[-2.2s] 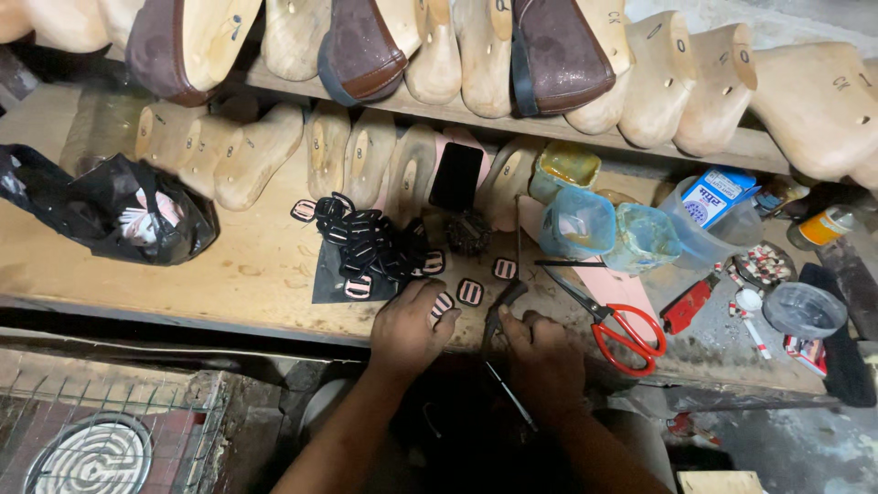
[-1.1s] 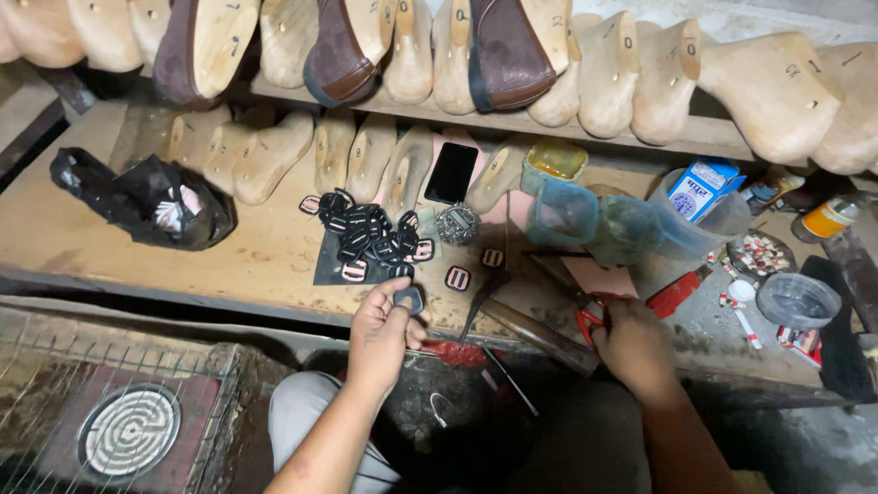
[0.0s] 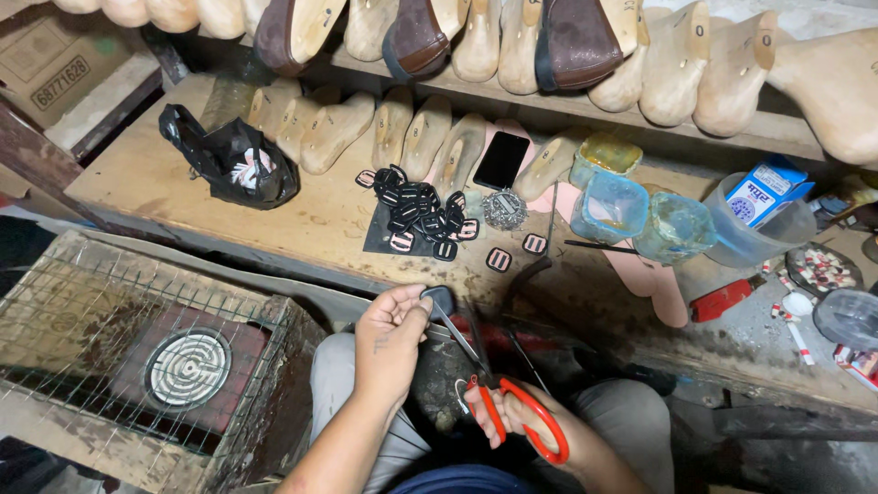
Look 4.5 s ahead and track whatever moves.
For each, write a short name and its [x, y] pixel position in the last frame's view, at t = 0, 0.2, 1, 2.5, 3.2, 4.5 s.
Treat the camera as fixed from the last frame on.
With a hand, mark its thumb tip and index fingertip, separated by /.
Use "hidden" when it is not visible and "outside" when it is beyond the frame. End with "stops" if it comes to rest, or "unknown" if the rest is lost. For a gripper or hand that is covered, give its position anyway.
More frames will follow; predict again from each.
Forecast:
left hand: [426, 303]/[428, 288] [422, 301]/[428, 290] [426, 303]/[438, 295] [431, 292]/[442, 303] [428, 295]/[443, 305] [429, 313]/[435, 298]
right hand: [510, 398]/[471, 395] [513, 396]/[475, 393] [494, 409]/[485, 406] [512, 404]/[488, 409] [489, 409]/[490, 415] [487, 414]/[501, 382]

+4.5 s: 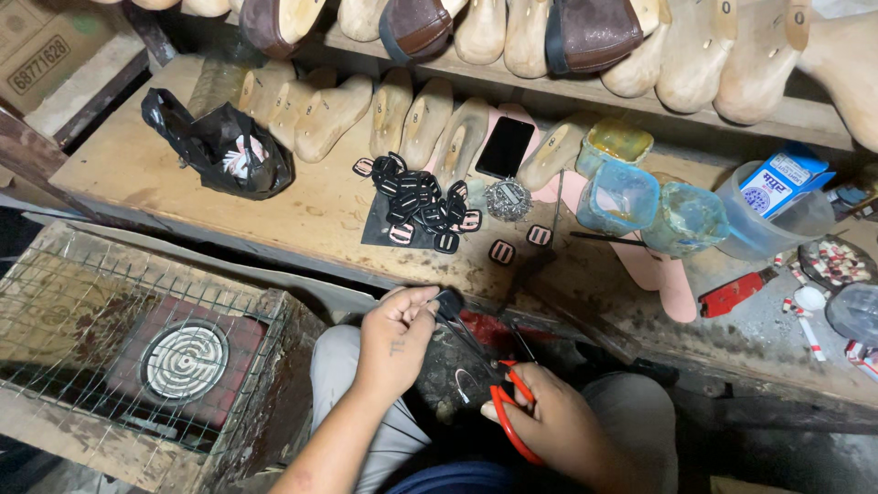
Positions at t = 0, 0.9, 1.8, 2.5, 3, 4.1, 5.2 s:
left hand: [431, 308]/[437, 293] [435, 310]/[439, 298] [430, 299]/[438, 302] [430, 304]/[440, 309] [434, 308]/[433, 297] [435, 296]/[442, 314] [432, 297]/[445, 311]
right hand: [490, 413]/[505, 380] [492, 413]/[511, 399] [508, 414]/[490, 406] [501, 414]/[502, 418] [505, 420]/[493, 406] [516, 405]/[505, 409] [494, 411]/[500, 413]

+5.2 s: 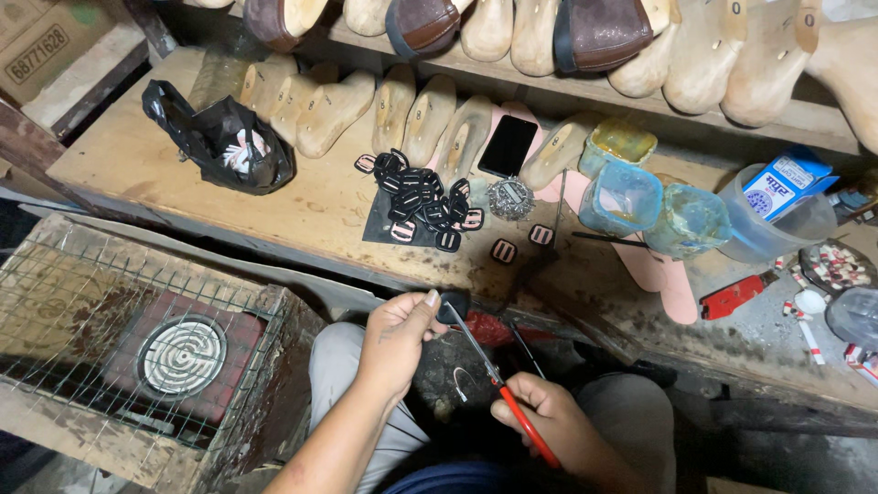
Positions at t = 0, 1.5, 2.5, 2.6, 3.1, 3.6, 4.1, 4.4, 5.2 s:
red-handled scissors: [502, 388] [632, 290] stops
black square buckle with pink back: [453, 305] [476, 319] [474, 329] [485, 317] [484, 325] [486, 333] [479, 335] [477, 332] [467, 281]
left hand: [434, 296]/[446, 310] [473, 331]/[477, 312] [476, 343]/[479, 312] [484, 345]/[489, 308] [472, 332]/[470, 338] [478, 341]/[490, 332] [476, 346]/[481, 320] [471, 335]/[480, 317] [462, 301]/[469, 283]
right hand: [495, 410]/[500, 412] [494, 321]/[488, 305] [492, 340]/[489, 339] [501, 330]/[494, 330] [508, 327]/[502, 315] [494, 340]/[502, 329] [495, 354]/[485, 337] [489, 342]/[482, 342] [541, 311]/[546, 289]

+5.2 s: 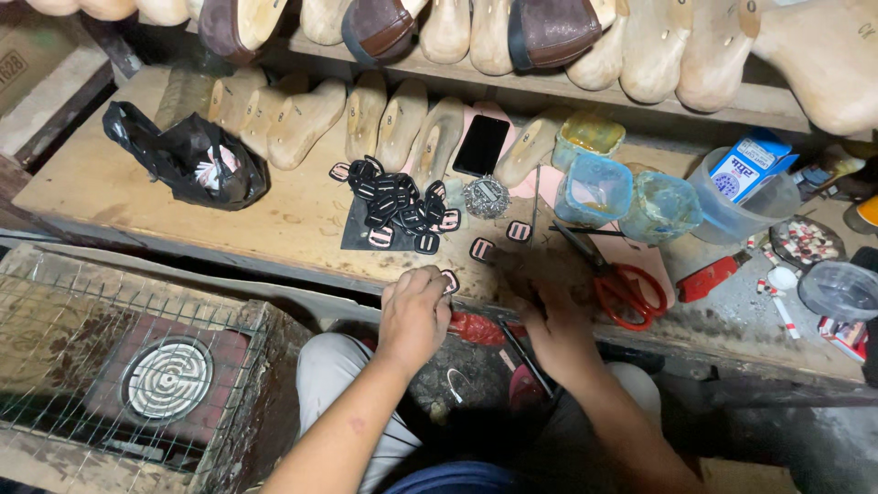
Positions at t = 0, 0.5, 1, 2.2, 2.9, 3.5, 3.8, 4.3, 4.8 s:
cobbler's hammer: [513, 291] [468, 269] [462, 282] [490, 370] [474, 389] [529, 343] [513, 287] [483, 266] [483, 270]
black square buckle with pink back: [447, 281] [444, 282] [442, 286] [456, 321] [453, 311] [451, 301] [456, 286] stops
left hand: [444, 301]/[449, 283] [440, 299]/[426, 260] [439, 300]/[422, 252] [439, 320]/[456, 306] [437, 315]/[451, 300] [437, 300]/[447, 290] [440, 303]/[452, 293] [449, 307]/[452, 300] [450, 302]/[450, 298]
right hand: [522, 305]/[526, 283] [482, 301]/[479, 272] [475, 312]/[474, 280] [465, 371]/[477, 367] [469, 384]/[472, 372] [509, 341]/[520, 337] [517, 314]/[523, 290] [483, 287]/[477, 273] [481, 288]/[479, 270]

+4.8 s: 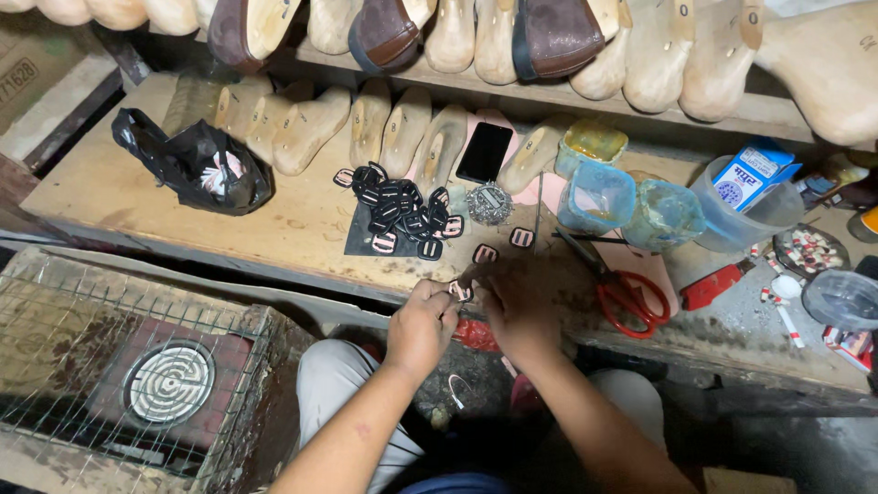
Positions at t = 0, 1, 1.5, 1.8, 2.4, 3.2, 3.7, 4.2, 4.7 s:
cobbler's hammer: [486, 277] [521, 290] [536, 351] [492, 375] [522, 375] [504, 383] [505, 376] [503, 384] [539, 304]
black square buckle with pink back: [460, 291] [450, 284] [451, 305] [455, 304] [454, 318] [462, 331] [463, 329] [459, 320] [459, 292]
left hand: [452, 309]/[453, 304] [444, 288]/[446, 289] [443, 311]/[448, 293] [449, 320]/[460, 303] [448, 321]/[454, 302] [455, 348]/[468, 330] [450, 337]/[467, 316] [448, 327]/[457, 302] [447, 296]/[451, 282]
right hand: [483, 294]/[482, 277] [526, 310]/[531, 280] [511, 352]/[511, 326] [485, 372]/[478, 348] [495, 374]/[500, 367] [487, 375]/[491, 367] [476, 378]/[483, 368] [477, 385]/[489, 374] [524, 323]/[542, 303]

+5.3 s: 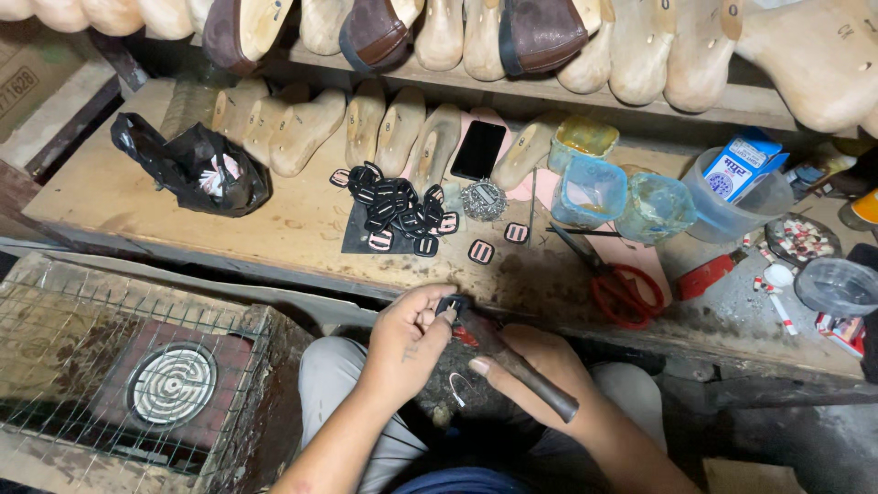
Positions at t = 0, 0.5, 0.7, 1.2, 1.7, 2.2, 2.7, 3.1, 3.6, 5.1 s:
cobbler's hammer: [514, 364] [497, 369] [480, 376] [509, 369] [501, 272] [469, 281] [480, 259] [523, 276] [536, 284] [536, 284]
black square buckle with pink back: [450, 307] [452, 316] [455, 305] [454, 300] [452, 285] [446, 286] [451, 284] [450, 287] [449, 311] [465, 334]
left hand: [449, 317]/[454, 293] [447, 330]/[462, 305] [452, 327]/[463, 304] [450, 302]/[448, 291] [445, 305]/[445, 296] [446, 300]/[436, 273] [449, 301]/[442, 272] [451, 299]/[448, 269] [446, 316]/[450, 318] [470, 353]/[475, 345]
right hand: [480, 368]/[497, 366] [473, 361]/[485, 354] [475, 357]/[486, 351] [486, 366]/[501, 365] [500, 294]/[504, 274] [474, 303]/[480, 295] [479, 274]/[470, 256] [537, 306]/[534, 275] [487, 326]/[485, 314] [480, 345]/[479, 328]

